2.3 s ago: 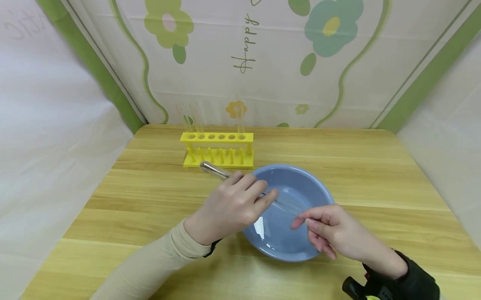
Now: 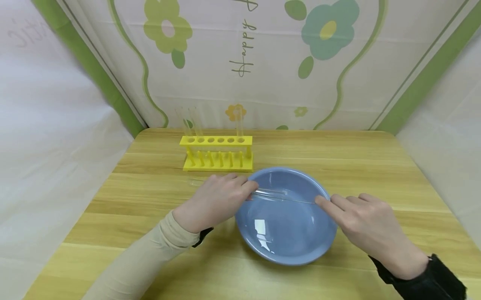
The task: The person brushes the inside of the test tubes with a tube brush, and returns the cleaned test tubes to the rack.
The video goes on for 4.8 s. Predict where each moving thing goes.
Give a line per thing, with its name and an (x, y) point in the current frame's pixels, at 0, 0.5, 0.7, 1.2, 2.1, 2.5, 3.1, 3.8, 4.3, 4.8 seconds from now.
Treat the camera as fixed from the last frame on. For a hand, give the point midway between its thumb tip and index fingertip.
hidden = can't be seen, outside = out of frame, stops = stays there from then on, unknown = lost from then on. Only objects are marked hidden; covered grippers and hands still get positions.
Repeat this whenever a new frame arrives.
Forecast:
clear glass test tube: (238, 189) (236, 187) (235, 186) (232, 187) (231, 186) (231, 186) (230, 188) (229, 188) (230, 188) (246, 198)
wire-handled tube brush: (263, 196) (274, 195) (277, 195) (282, 195) (289, 196) (291, 197) (291, 205) (288, 209) (286, 208) (269, 207)
left hand: (252, 194) (251, 193) (248, 192) (246, 193) (245, 193) (245, 193) (244, 195) (245, 193) (245, 190) (261, 200)
right hand: (330, 201) (341, 199) (342, 197) (347, 196) (356, 197) (360, 199) (362, 216) (353, 226) (350, 228) (330, 233)

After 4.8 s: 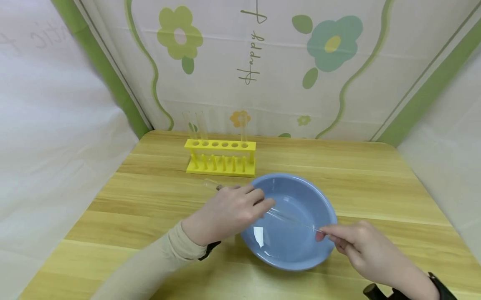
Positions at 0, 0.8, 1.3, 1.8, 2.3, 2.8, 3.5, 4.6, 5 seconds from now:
clear glass test tube: (249, 201) (253, 204) (251, 203) (251, 202) (251, 201) (251, 200) (245, 198) (242, 197) (239, 196)
wire-handled tube brush: (271, 212) (262, 210) (260, 209) (258, 207) (257, 206) (258, 204) (265, 205) (278, 208) (283, 209)
right hand: (329, 240) (316, 248) (311, 245) (308, 239) (307, 230) (315, 223) (329, 217) (346, 218) (348, 218)

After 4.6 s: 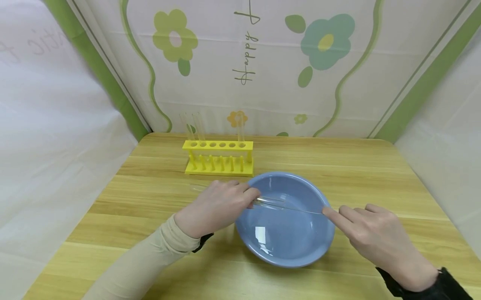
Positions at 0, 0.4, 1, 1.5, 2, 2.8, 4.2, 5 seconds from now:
clear glass test tube: (239, 196) (236, 195) (234, 195) (232, 194) (231, 193) (229, 194) (216, 181) (226, 164)
wire-handled tube brush: (274, 206) (279, 207) (283, 206) (285, 206) (286, 206) (291, 207) (330, 218) (331, 217)
left hand: (254, 202) (253, 202) (251, 201) (249, 199) (247, 198) (243, 201) (223, 189) (240, 172)
right hand: (341, 213) (343, 213) (350, 213) (354, 213) (354, 212) (357, 213) (402, 228) (405, 232)

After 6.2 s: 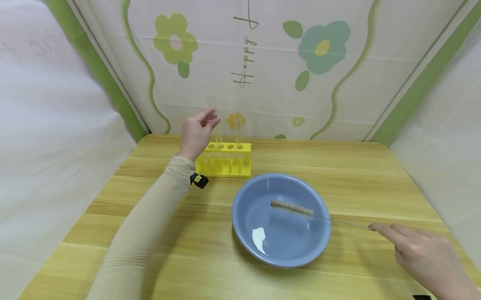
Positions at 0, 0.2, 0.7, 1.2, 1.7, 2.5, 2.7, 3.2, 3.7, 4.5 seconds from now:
clear glass test tube: (216, 127) (217, 132) (219, 140) stops
clear glass test tube: (239, 143) (239, 143) (239, 143) (239, 143) (239, 143) (239, 143) (239, 143) (239, 128) (237, 153) (222, 171)
wire-handled tube brush: (324, 217) (324, 218) (323, 217) (322, 218) (318, 216) (299, 214) (298, 213) (313, 209) (316, 208) (318, 208)
left hand: (218, 114) (219, 117) (221, 126) (220, 130) (217, 132) (237, 127) (242, 132) (246, 117) (249, 152) (232, 173)
right hand: (393, 234) (393, 234) (392, 234) (390, 235) (383, 233) (357, 223) (353, 222) (363, 228) (370, 234) (375, 234)

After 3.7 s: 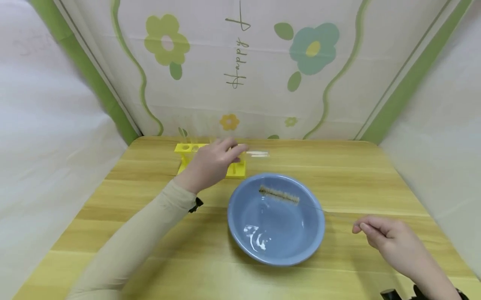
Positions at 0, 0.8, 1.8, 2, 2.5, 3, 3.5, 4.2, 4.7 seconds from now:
clear glass test tube: (232, 153) (217, 172) (215, 177) (215, 177) (218, 179) (221, 179) (224, 177) (235, 180) (240, 181)
wire-handled tube brush: (310, 206) (312, 206) (311, 204) (311, 203) (301, 204) (292, 202) (286, 200) (271, 195) (257, 191)
left hand: (243, 153) (227, 174) (225, 178) (226, 177) (230, 179) (234, 178) (236, 179) (252, 183) (252, 184)
right hand: (362, 230) (367, 230) (366, 224) (367, 223) (355, 229) (343, 230) (335, 230) (317, 227) (304, 224)

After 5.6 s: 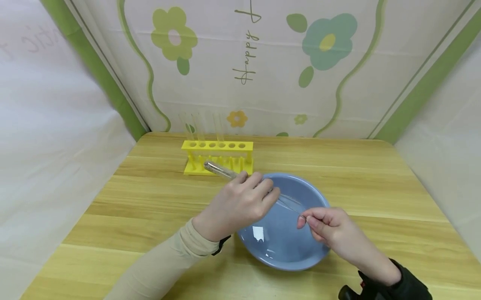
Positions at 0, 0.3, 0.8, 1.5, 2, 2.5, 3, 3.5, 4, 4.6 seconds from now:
clear glass test tube: (253, 186) (251, 186) (251, 187) (250, 190) (245, 190) (242, 191) (241, 190) (239, 190) stops
wire-handled tube brush: (259, 192) (257, 191) (257, 193) (260, 196) (266, 199) (273, 202) (280, 205) (288, 207) (296, 209) (302, 210)
left hand: (266, 188) (266, 188) (265, 188) (264, 193) (261, 197) (257, 198) (254, 198) stops
right hand: (305, 226) (303, 224) (307, 219) (321, 216) (331, 216) (343, 216) (348, 217) (359, 220) (370, 223) (377, 224)

